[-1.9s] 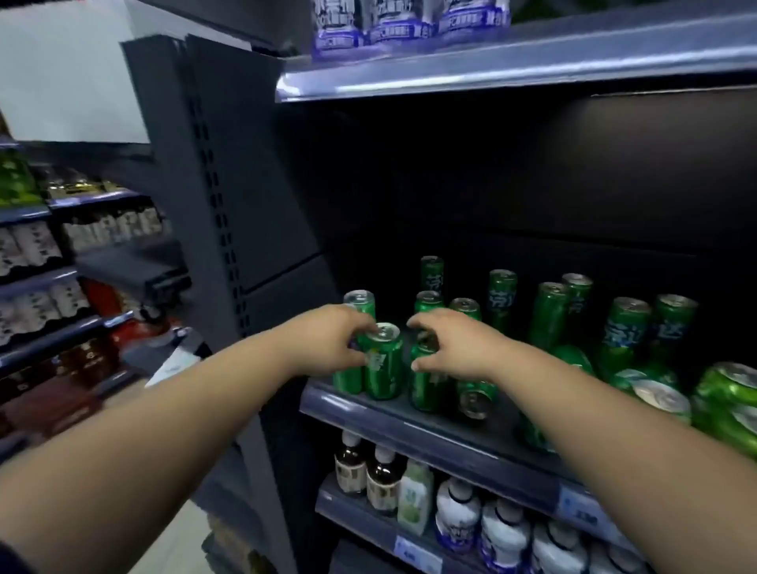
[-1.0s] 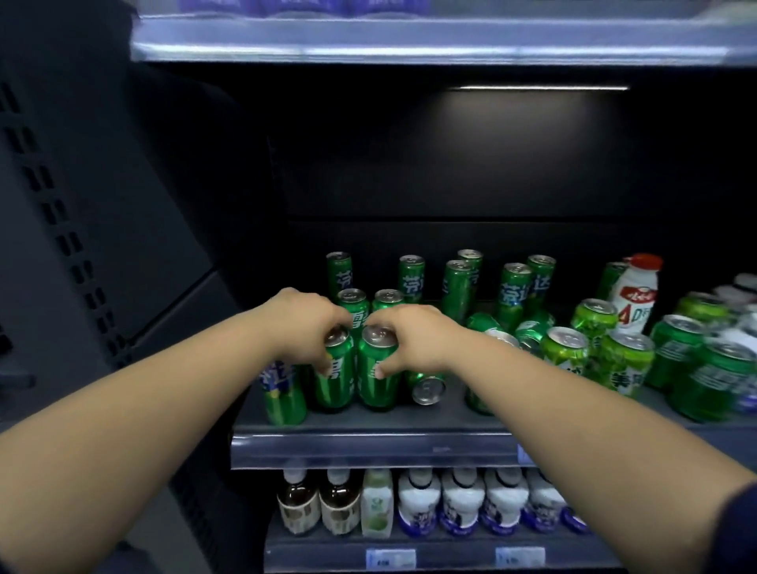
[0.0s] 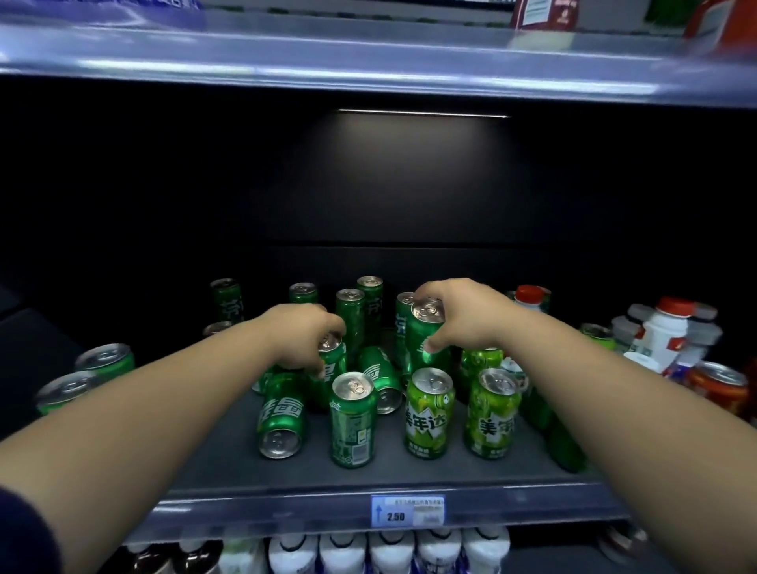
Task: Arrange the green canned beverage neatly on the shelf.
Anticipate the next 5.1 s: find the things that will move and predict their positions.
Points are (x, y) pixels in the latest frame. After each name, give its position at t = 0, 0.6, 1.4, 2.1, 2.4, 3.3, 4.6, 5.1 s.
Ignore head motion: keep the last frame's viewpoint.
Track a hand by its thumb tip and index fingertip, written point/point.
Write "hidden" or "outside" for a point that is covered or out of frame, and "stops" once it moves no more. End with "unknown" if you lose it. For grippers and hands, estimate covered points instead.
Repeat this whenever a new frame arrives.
short green Sprite can: (425, 337) (455, 373) hidden hidden hidden hidden (451, 366) (451, 366)
tall green Fanta can: (226, 301) (226, 301) (226, 301) (232, 304) (230, 306) (193, 321) (153, 366) (153, 361)
tall green Fanta can: (303, 295) (303, 295) (303, 295) (298, 312) (297, 315) (236, 339) (137, 426) (106, 435)
left hand: (327, 376)/(347, 326) (335, 377)/(355, 343) (226, 329)/(228, 297) (227, 305)/(239, 269) (225, 310)/(242, 282) (188, 314)/(212, 263) (170, 336)/(177, 346) (165, 341)/(178, 350)
right hand: (422, 350)/(412, 293) (454, 389)/(442, 341) (330, 326)/(328, 303) (296, 311)/(297, 272) (297, 306)/(293, 278) (230, 324)/(224, 287) (138, 393)/(152, 369) (107, 404)/(133, 372)

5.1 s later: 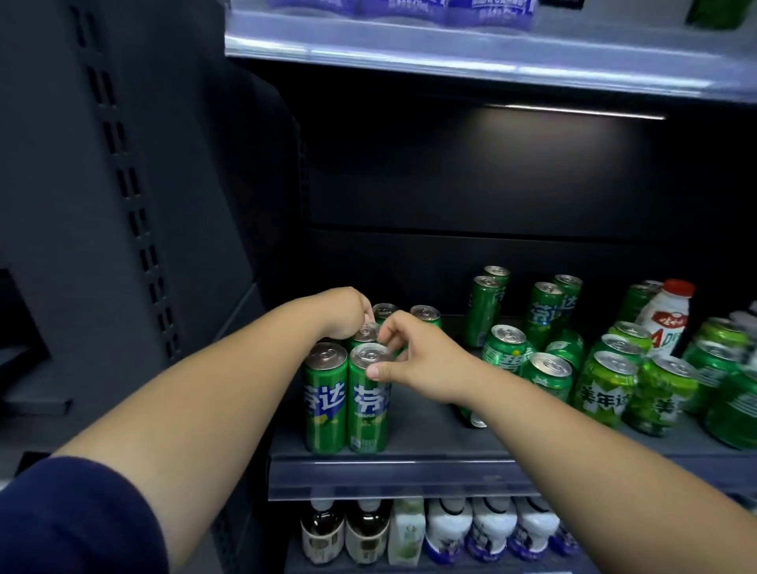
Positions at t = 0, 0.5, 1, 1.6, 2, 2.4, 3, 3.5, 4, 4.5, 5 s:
tall green Fanta can: (480, 310) (480, 310) (480, 310) (480, 310) (492, 302) (481, 283) (431, 302) (406, 363) (401, 363) (398, 364) (400, 342)
tall green Fanta can: (497, 288) (497, 288) (497, 288) (497, 288) (493, 281) (507, 277) (480, 313) (461, 383) (458, 392) (430, 396) (414, 399)
left hand: (364, 319)/(374, 327) (365, 319)/(374, 328) (447, 312)/(448, 300) (489, 293)/(483, 264) (500, 299)/(488, 283) (492, 272)/(472, 256) (461, 268)/(419, 256) (442, 324)/(410, 314) (415, 307)/(398, 321) (402, 314)/(398, 324) (400, 317)/(394, 334)
right hand: (364, 372)/(378, 344) (369, 375)/(376, 340) (500, 325)/(501, 301) (522, 289)/(513, 267) (500, 286)/(483, 263) (507, 267)/(511, 248) (480, 288)/(491, 259) (459, 367)/(469, 328) (457, 380)/(449, 327) (431, 376)/(426, 343) (416, 382)/(426, 346)

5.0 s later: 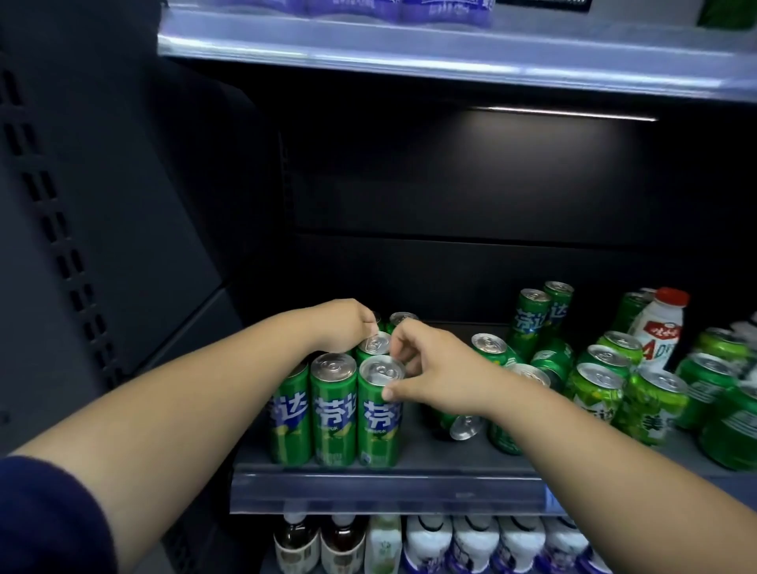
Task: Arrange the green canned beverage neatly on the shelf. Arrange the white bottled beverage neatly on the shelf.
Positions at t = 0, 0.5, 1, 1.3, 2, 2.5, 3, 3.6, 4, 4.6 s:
left hand: (374, 325)/(366, 343) (373, 325)/(362, 344) (373, 324)/(366, 340) (384, 336)/(387, 334) (455, 357)/(465, 321) (537, 423)/(536, 357) (603, 416)/(586, 352) (619, 413)/(611, 356) (747, 390)/(730, 336) (687, 339)/(651, 281)
right hand: (379, 395)/(392, 356) (378, 391)/(400, 362) (376, 391)/(391, 365) (380, 393)/(389, 369) (442, 382)/(446, 338) (609, 422)/(603, 386) (681, 428)/(688, 395) (648, 416)/(669, 360) outside outside

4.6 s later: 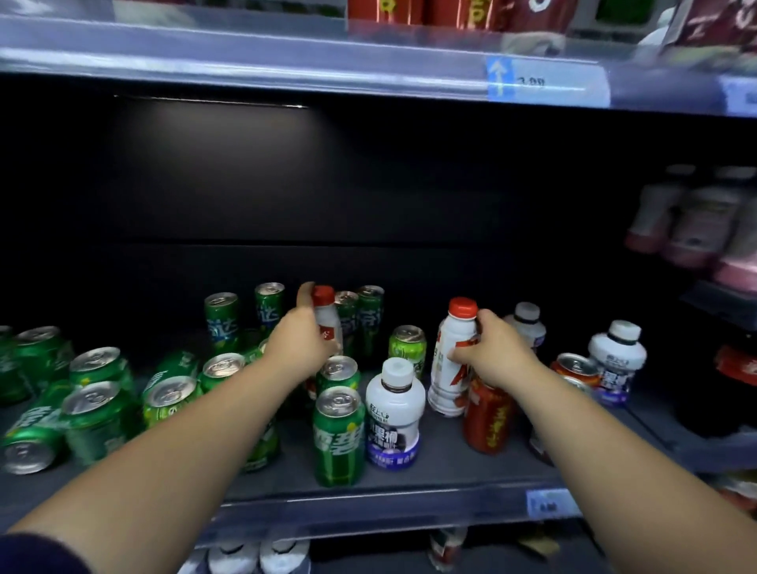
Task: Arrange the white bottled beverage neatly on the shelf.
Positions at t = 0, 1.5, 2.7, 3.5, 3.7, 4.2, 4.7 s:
white red-capped AD bottle: (324, 335) outside outside outside outside outside outside
white red-capped AD bottle: (453, 357) outside outside outside outside outside outside
left hand: (336, 340)/(304, 280) outside outside outside outside outside outside
right hand: (449, 354)/(465, 328) outside outside outside outside outside outside

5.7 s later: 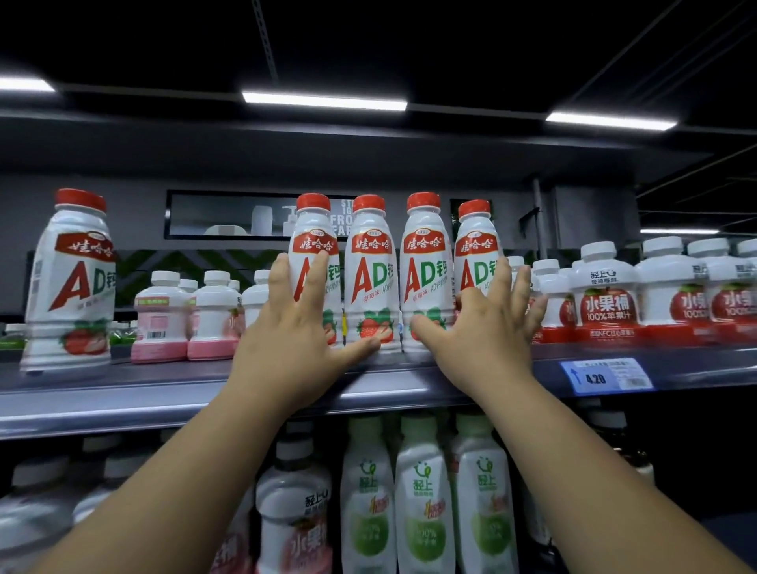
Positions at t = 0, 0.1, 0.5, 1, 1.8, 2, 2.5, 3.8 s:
white red-capped AD bottle: (70, 281) (70, 281) (70, 281) (70, 281) (70, 281) (70, 281) (70, 281) (170, 273)
left hand: (382, 338)/(318, 245) (381, 338)/(317, 245) (377, 340)/(310, 241) (372, 333)/(292, 245) (370, 331)/(297, 246) (368, 329)/(296, 248) (354, 319)/(289, 248) (195, 333)/(161, 269)
right hand: (416, 314)/(459, 305) (415, 313)/(458, 305) (410, 314)/(450, 307) (412, 314)/(449, 305) (459, 317)/(505, 269) (459, 317)/(495, 276) (455, 305)/(512, 252) (246, 334)/(288, 268)

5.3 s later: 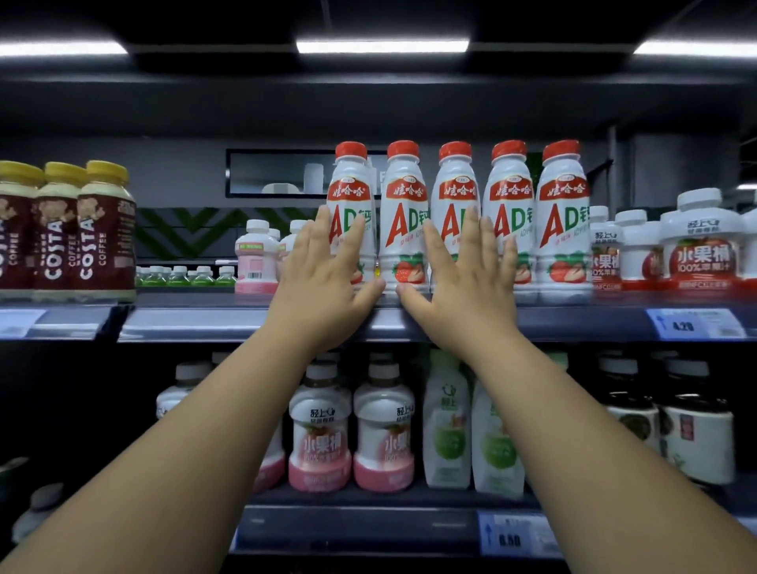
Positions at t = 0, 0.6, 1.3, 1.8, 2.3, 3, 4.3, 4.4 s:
white red-capped AD bottle: (350, 221) (331, 237) hidden hidden hidden hidden hidden hidden
white and purple juice bottle: hidden (36, 533) (36, 533) (36, 533) (28, 530) outside outside outside
left hand: (381, 276)/(355, 210) (160, 529)/(171, 455) outside outside outside outside outside outside
right hand: (400, 280)/(432, 215) (192, 537)/(211, 459) outside outside (0, 556)/(52, 477) outside outside outside

